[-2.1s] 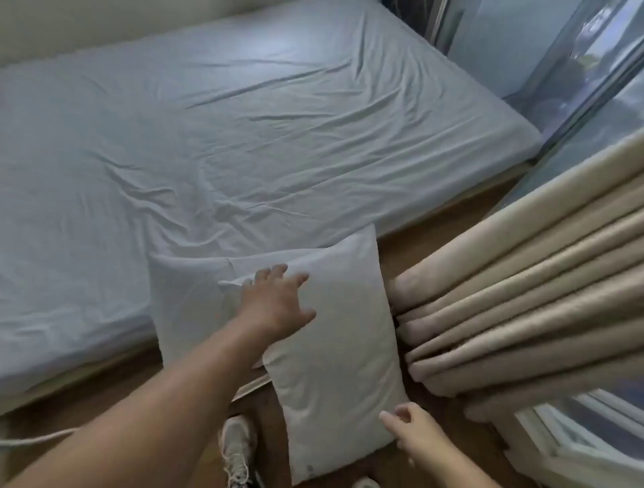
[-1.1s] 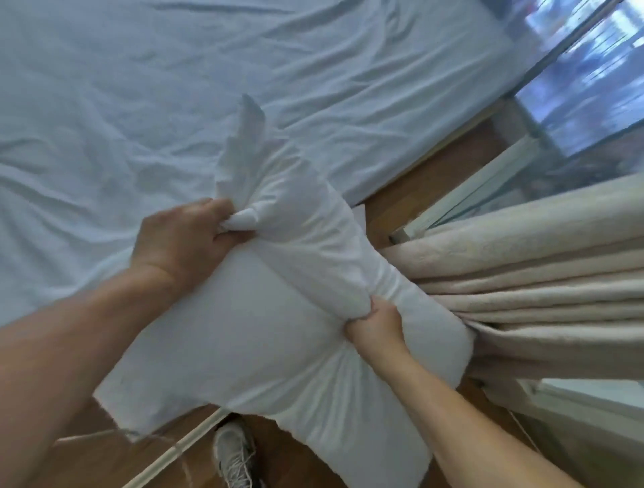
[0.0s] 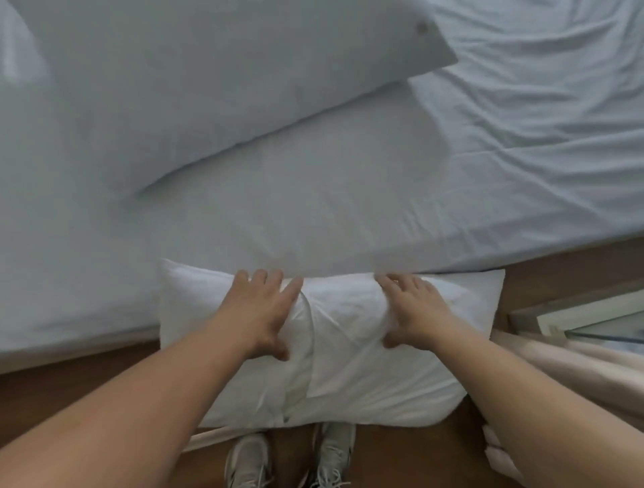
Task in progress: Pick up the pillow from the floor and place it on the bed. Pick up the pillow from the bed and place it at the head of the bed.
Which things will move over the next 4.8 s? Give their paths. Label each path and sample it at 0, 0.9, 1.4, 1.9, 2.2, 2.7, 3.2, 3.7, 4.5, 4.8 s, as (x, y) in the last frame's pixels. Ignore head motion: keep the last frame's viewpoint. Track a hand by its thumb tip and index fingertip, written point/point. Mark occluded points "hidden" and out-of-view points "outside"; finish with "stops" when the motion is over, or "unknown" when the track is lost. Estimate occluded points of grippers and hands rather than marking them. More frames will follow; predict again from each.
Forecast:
white pillow: (221, 60) (221, 60) (221, 60) (221, 60) (251, 46) (253, 15) outside outside outside outside
white pillow: (332, 347) outside (375, 155) stops
left hand: (285, 352)/(295, 284) outside (150, 71)/(123, 24) (190, 8)/outside outside outside outside outside outside outside
right hand: (382, 345)/(378, 276) outside (365, 70)/(370, 13) (317, 9)/outside outside outside outside outside outside outside

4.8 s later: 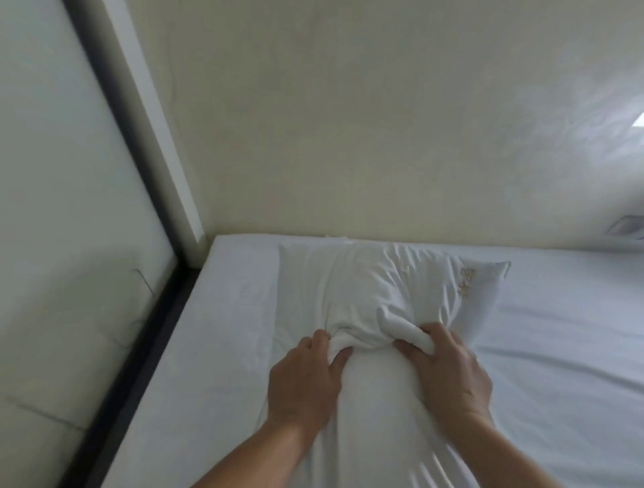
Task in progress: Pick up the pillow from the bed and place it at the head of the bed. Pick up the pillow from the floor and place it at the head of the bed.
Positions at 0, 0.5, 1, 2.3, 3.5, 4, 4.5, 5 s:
white pillow: (372, 377) (286, 355) (292, 348) (275, 388) (279, 356) stops
left hand: (350, 346)/(329, 346) (266, 324)/(241, 292) (248, 329)/(225, 309) (233, 475)/(205, 429) unknown
right hand: (401, 338)/(417, 336) (298, 316)/(335, 296) (305, 319)/(334, 299) outside/(312, 437) unknown

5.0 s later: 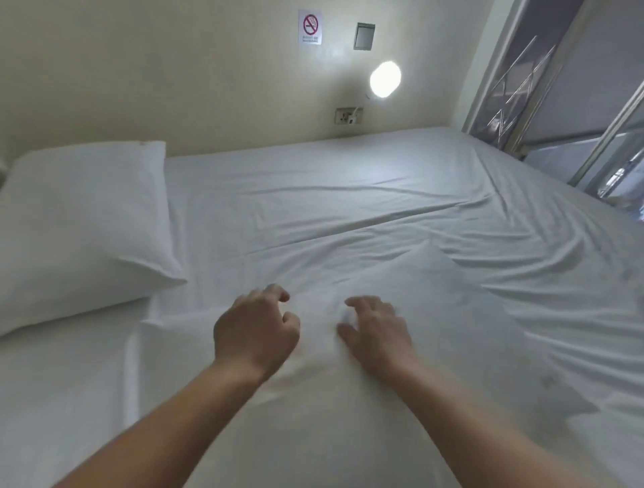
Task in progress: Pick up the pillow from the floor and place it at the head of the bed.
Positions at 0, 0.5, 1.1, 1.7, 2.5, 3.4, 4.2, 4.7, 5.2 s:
white pillow: (347, 377) (356, 374) (212, 402) outside outside outside stops
left hand: (292, 307)/(290, 291) (360, 340)/(333, 296) (145, 347)/(155, 336) outside outside outside outside unknown
right hand: (339, 321)/(346, 301) (389, 365)/(423, 380) (286, 294)/(279, 294) (90, 454)/(147, 422) (109, 436)/(169, 424) outside outside/(112, 442) outside unknown

